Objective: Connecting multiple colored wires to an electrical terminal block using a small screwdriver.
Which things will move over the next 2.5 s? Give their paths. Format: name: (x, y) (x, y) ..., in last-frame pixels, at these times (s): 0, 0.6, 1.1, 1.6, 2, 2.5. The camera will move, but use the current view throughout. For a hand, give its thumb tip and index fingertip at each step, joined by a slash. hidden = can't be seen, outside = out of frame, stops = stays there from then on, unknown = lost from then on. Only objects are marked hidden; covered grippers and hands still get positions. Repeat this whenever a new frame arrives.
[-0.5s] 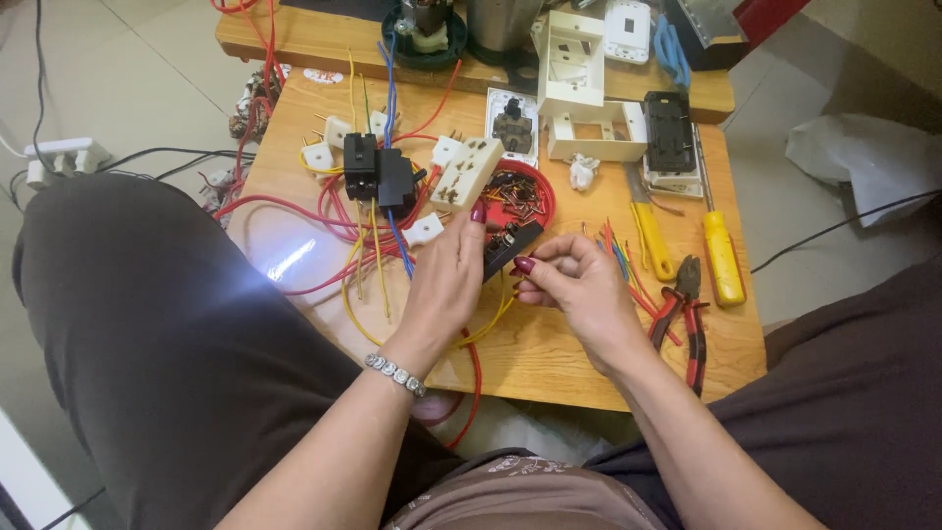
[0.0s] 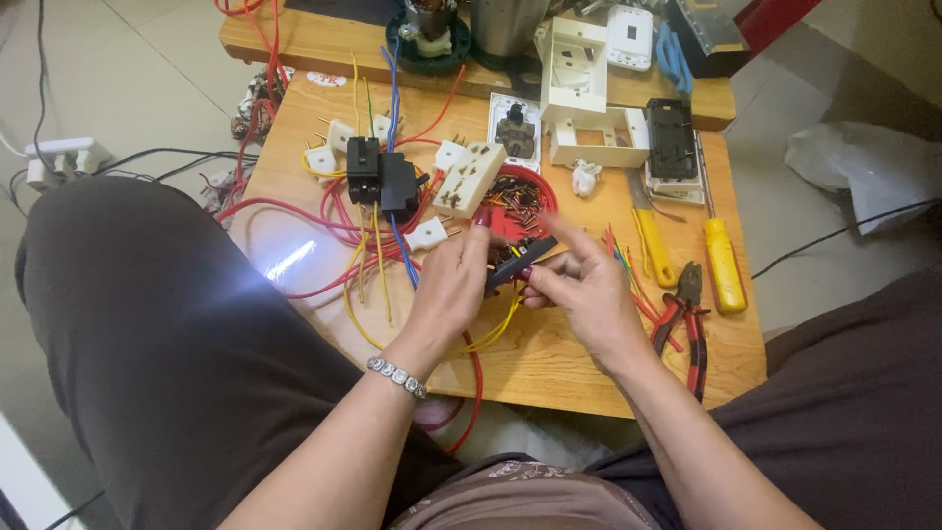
black terminal block socket: (520, 261) (518, 257) (521, 249) (508, 240) (481, 220) (495, 224)
looped yellow wire: (500, 322) (498, 314) (504, 300) (520, 236) (522, 268) hidden
left hand: (476, 223)/(511, 252) (502, 240)/(506, 236) (478, 212)/(481, 209) (496, 221)/(508, 251) (477, 216)/(492, 235) (492, 228)/(505, 252)
right hand: (529, 274)/(547, 218) (526, 276)/(542, 240) (545, 268)/(567, 242) (528, 266)/(561, 236) (532, 284)/(546, 232) (534, 248)/(537, 230)

